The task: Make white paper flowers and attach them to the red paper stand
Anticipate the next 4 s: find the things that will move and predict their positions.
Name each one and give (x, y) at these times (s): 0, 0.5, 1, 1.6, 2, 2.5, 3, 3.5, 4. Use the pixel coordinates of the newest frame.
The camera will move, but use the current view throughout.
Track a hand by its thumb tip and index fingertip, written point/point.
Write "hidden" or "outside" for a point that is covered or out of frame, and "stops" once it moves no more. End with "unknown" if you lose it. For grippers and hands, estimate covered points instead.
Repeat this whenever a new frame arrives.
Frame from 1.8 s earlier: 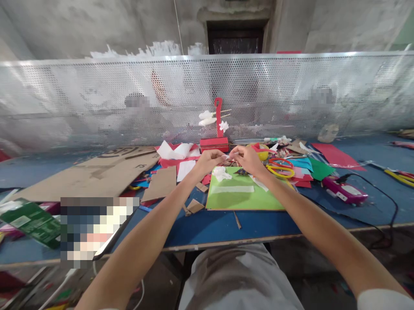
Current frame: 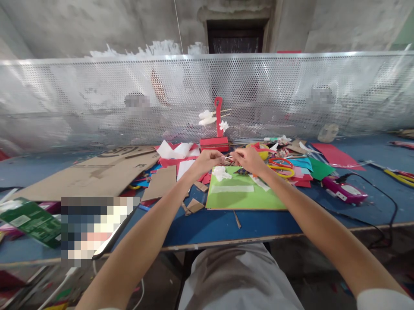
small folded white paper piece: (228, 158) (227, 158) (230, 160) (229, 159) (223, 162) (219, 170) hidden hidden hidden
white paper strip: hidden hidden hidden hidden hidden (253, 162) (253, 159) (240, 162) (233, 168)
white tissue paper strip: hidden hidden hidden hidden hidden (253, 162) (257, 162) (245, 166) (235, 168)
left hand: (226, 159)/(225, 161) (225, 158)/(224, 161) (228, 161)/(228, 163) (226, 161)/(226, 162) (223, 164)/(223, 164) (217, 170)/(216, 167) (219, 169)/(215, 167) (226, 165)/(230, 156) (227, 158)/(231, 157)
right hand: (231, 153)/(235, 163) (231, 155)/(233, 158) (232, 153)/(240, 164) (231, 155)/(236, 162) (241, 144)/(243, 155) (256, 165)/(256, 161) (254, 156)/(254, 157) (237, 158)/(239, 157) (233, 156)/(229, 160)

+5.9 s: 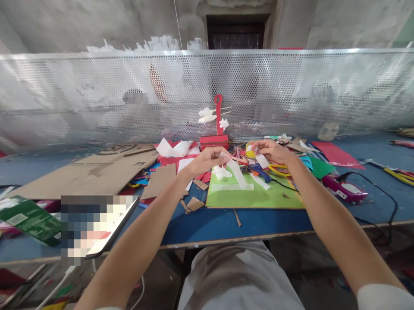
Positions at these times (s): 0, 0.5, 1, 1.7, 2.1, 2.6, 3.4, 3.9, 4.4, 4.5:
white paper strip: (237, 173) (237, 172) (237, 173) (236, 173) (239, 176) (231, 166) (230, 186) (232, 186) stops
white tissue paper strip: (262, 160) (255, 168) (258, 167) (259, 164) (258, 164) (256, 162) (251, 158) stops
left hand: (229, 159)/(231, 160) (230, 160)/(231, 161) (230, 161)/(231, 162) (230, 161)/(231, 162) (230, 161)/(231, 161) (223, 163)/(224, 161) (216, 186)/(217, 185) (217, 189)/(217, 185) stops
right hand: (257, 153)/(251, 150) (253, 161)/(248, 158) (255, 156)/(251, 156) (256, 160)/(247, 156) (250, 156)/(245, 152) (238, 173)/(239, 174) (243, 186)/(238, 185) (251, 185)/(245, 183) (254, 188)/(247, 183) (254, 188)/(247, 183)

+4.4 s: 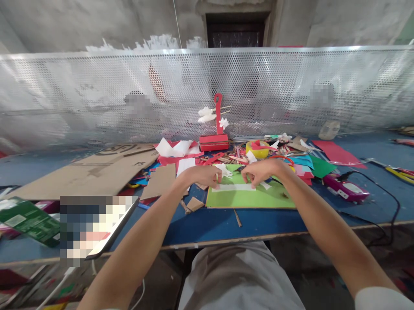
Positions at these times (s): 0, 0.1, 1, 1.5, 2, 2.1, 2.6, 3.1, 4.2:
white paper strip: (234, 187) (234, 187) (225, 185) (226, 185) (226, 185) (226, 185) (229, 181) (230, 178) (231, 163)
white paper strip: (234, 187) (233, 187) (225, 185) (226, 185) (226, 185) (226, 185) (228, 181) (230, 178) (231, 163)
left hand: (218, 189)/(218, 183) (217, 190)/(218, 183) (217, 187)/(219, 184) (220, 188)/(220, 186) (223, 186)/(223, 184) (225, 184)/(225, 183) (222, 178)/(224, 179) (226, 176)/(222, 179) (229, 168)/(227, 169)
right hand: (255, 188)/(248, 183) (255, 188)/(247, 183) (231, 185)/(229, 183) (233, 187)/(230, 186) (231, 183)/(231, 185) (231, 182)/(230, 185) (230, 178)/(230, 180) (231, 175)/(231, 177) (231, 167)/(228, 165)

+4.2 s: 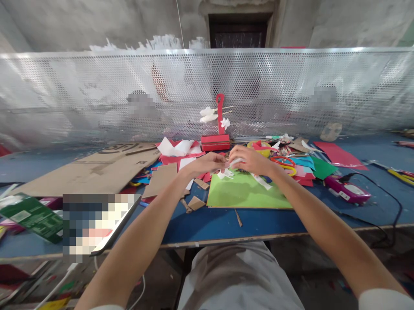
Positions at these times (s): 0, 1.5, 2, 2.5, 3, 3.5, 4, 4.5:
white paper strip: (233, 163) (239, 159) (237, 158) (233, 156) (228, 162) stops
white paper strip: (233, 163) (239, 159) (237, 158) (233, 156) (228, 162) stops
left hand: (230, 168)/(229, 169) (232, 167)/(231, 166) (234, 166)/(234, 158) (233, 164)/(238, 161) (232, 158)/(234, 157) (228, 154)/(229, 149) (225, 155)/(225, 153) (225, 153)/(227, 152)
right hand: (232, 167)/(230, 165) (236, 159)/(235, 158) (235, 155)/(235, 154) (233, 157)/(235, 155) (232, 163)/(230, 157) (228, 162)/(227, 151) (230, 160)/(227, 155) (230, 161)/(226, 158)

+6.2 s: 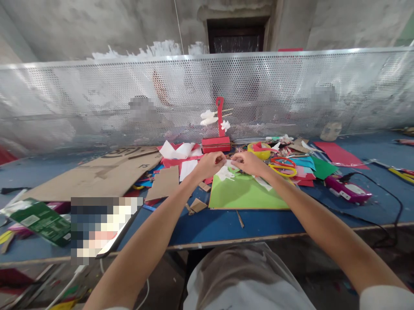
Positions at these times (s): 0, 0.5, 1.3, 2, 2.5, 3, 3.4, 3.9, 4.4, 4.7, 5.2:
right hand: (231, 163)/(231, 164) (231, 165)/(227, 162) (229, 162)/(227, 162) (229, 161)/(226, 160) (230, 160)/(227, 161) (230, 159)/(227, 160) (229, 160)/(226, 160) (230, 158)/(230, 159) (231, 154)/(232, 161) (230, 155)/(235, 165) (230, 158)/(229, 158)

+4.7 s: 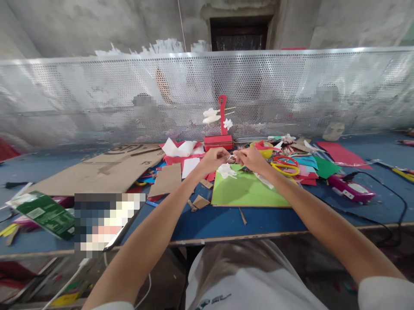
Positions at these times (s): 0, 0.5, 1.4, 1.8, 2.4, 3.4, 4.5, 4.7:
right hand: (233, 152)/(237, 163) (233, 155)/(232, 156) (232, 156)/(231, 156) (234, 155)/(233, 159) (235, 154)/(234, 154) (233, 158)/(234, 157) (231, 161)/(230, 159) (231, 161)/(231, 160)

